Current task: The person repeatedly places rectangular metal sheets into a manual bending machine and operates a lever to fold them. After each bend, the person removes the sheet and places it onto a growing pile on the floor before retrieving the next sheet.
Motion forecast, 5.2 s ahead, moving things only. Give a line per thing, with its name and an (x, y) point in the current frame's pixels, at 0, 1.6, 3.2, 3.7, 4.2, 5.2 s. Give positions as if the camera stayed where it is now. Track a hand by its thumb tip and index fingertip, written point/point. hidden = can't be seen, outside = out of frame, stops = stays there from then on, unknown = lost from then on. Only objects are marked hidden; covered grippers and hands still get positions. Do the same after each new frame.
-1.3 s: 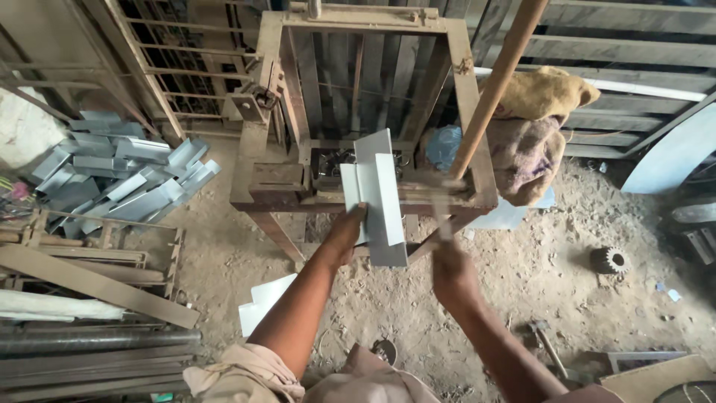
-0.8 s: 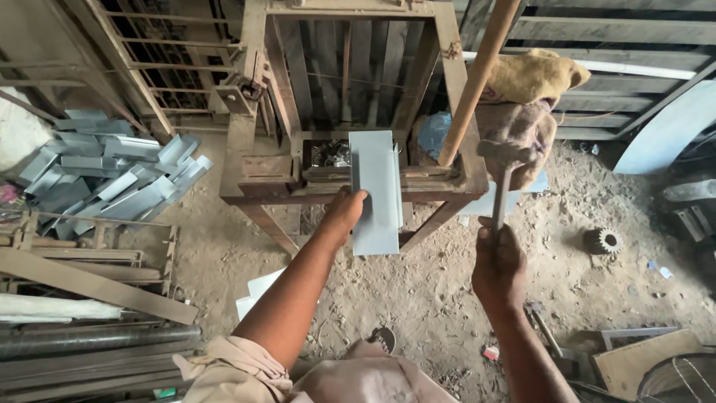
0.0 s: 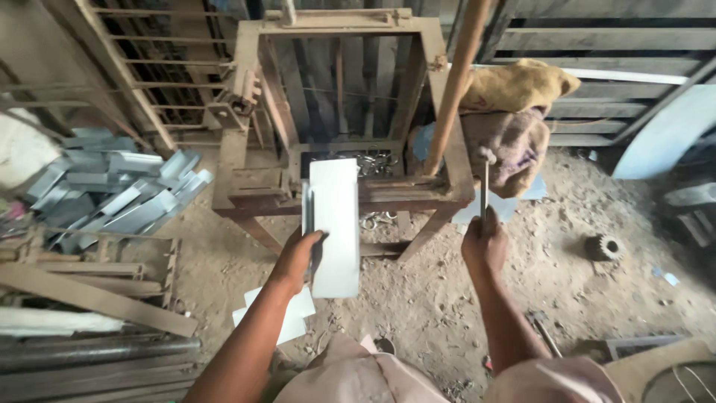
hammer: (486, 188) hidden hidden hidden (471, 204) (471, 204)
notched metal sheet: (275, 316) (275, 316) (260, 294) (263, 300) (277, 297) (392, 257)
left hand: (318, 234)/(325, 226) (150, 243)/(156, 253) (237, 308)/(236, 295) (243, 316)/(233, 306) (232, 314)/(243, 314) (337, 240)/(341, 242)

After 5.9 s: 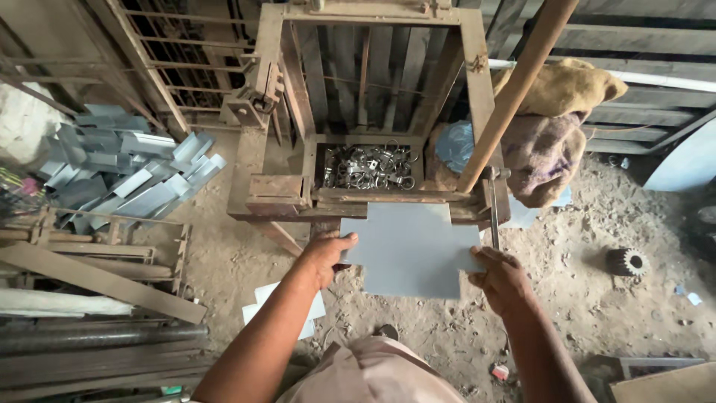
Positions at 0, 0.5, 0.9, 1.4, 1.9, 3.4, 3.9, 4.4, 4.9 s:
notched metal sheet: (411, 249) (404, 230) (400, 228) (395, 225) (393, 227) (379, 232) (390, 220) (390, 206) (408, 180)
long bending machine lever: (511, 93) (511, 93) (511, 93) (609, 156) (596, 180) (486, 376) (474, 315) (591, 244) (503, 105)
left hand: (357, 236)/(360, 233) (349, 213)/(351, 217) (347, 219)/(346, 225) (338, 211)/(341, 217) (337, 211)/(340, 220) (339, 231)/(327, 217) (386, 293)/(403, 248) (411, 248)/(406, 213) (431, 180)/(417, 152)
right hand: (477, 250)/(474, 248) (465, 231)/(461, 230) (460, 223)/(457, 222) (451, 213)/(444, 218) (450, 216)/(445, 218) outside/(508, 402) outside/(505, 383) (694, 248)/(640, 210) (468, 181)/(475, 174)

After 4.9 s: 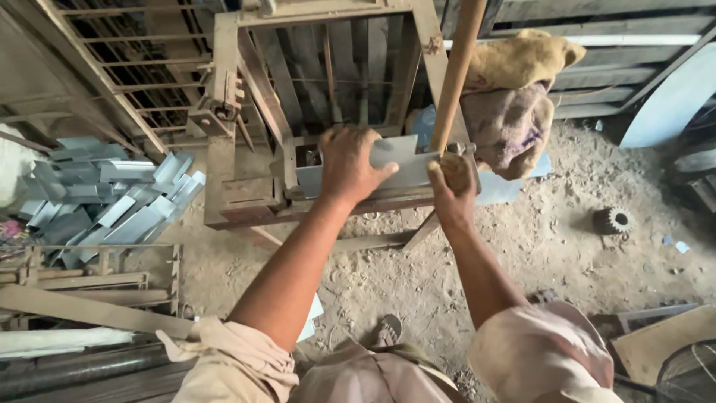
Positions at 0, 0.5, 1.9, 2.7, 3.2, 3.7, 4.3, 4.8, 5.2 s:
notched metal sheet: (375, 170) (381, 214) (365, 250) (373, 223) (369, 215) stops
long bending machine lever: (458, 73) (458, 73) (458, 73) (458, 73) (458, 73) (458, 73) (545, 148) (542, 150) (526, 158)
left hand: (396, 167)/(378, 140) (374, 208)/(352, 178) (302, 255)/(301, 260) (318, 214)/(319, 213) (315, 217)/(310, 214) (311, 216)/(307, 218) (311, 211)/(315, 222) stops
right hand: (434, 164)/(441, 156) (412, 243)/(411, 225) (438, 250)/(426, 250) (438, 239)/(441, 234) (430, 212)/(433, 208) (428, 212)/(428, 208) (422, 203)/(431, 208) (423, 203)/(420, 206) (420, 204)/(418, 207)

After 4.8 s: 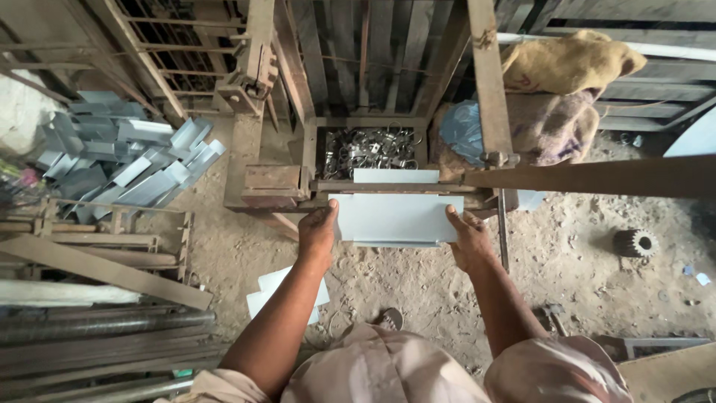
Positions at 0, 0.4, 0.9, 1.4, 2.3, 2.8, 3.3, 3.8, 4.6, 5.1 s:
notched metal sheet: (396, 214) (394, 215) (390, 211) (391, 211) (390, 209) (384, 208) (386, 203) (384, 218) (387, 189) (398, 182)
long bending machine lever: (599, 177) (577, 183) (620, 160) (656, 152) (612, 146) (646, 126) (564, 329) (487, 333) (607, 215) (507, 81)
left hand: (334, 203)/(337, 215) (332, 205)/(335, 218) (330, 201)/(330, 213) (333, 201)/(335, 205) (331, 202)/(333, 208) (335, 214)/(324, 205) (391, 247)/(392, 227) (390, 250)/(397, 226) (427, 198)/(397, 174) (435, 160)/(401, 152)
right hand: (450, 210)/(446, 212) (448, 211)/(444, 213) (452, 215)/(450, 214) (450, 203)/(450, 205) (451, 198)/(448, 202) (549, 182)/(537, 182) outside outside outside (478, 182)/(490, 169)

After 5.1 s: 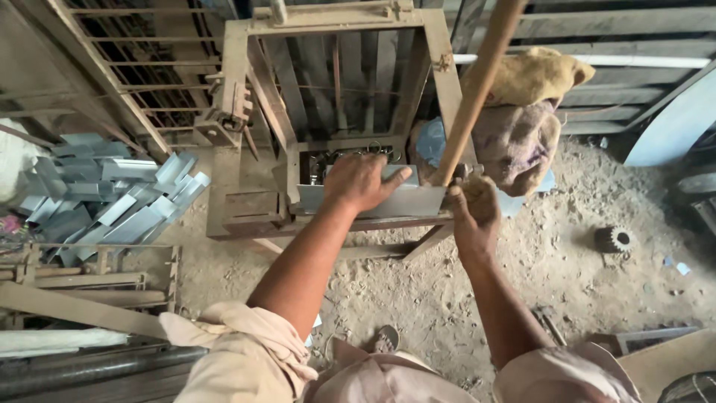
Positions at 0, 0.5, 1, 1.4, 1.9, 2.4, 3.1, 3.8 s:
notched metal sheet: (378, 195) (380, 196) (356, 255) (345, 232) (347, 232) (316, 259) (245, 304) hidden
left hand: (411, 172)/(380, 167) (406, 167)/(382, 166) (369, 238)/(366, 238) (323, 213)/(297, 192) (337, 234)/(346, 236) (295, 273)/(291, 263) (251, 309)/(256, 304) (160, 249)/(170, 258)
right hand: (452, 189)/(462, 177) (416, 194)/(423, 187) (367, 296)/(369, 281) (337, 295)/(321, 272) (365, 299)/(362, 287) (383, 179)/(384, 172) (333, 147)/(347, 145) (333, 139)/(346, 139)

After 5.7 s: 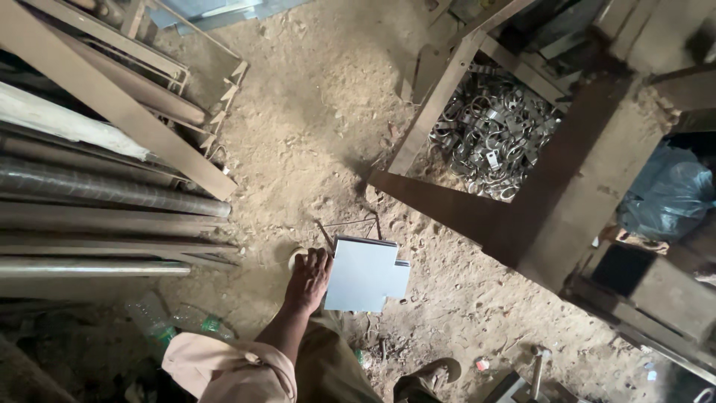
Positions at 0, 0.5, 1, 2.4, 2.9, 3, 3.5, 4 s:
notched metal sheet: (362, 275) (365, 283) outside outside outside outside outside outside
left hand: (320, 273)/(322, 253) (331, 288)/(320, 263) outside outside outside outside outside outside

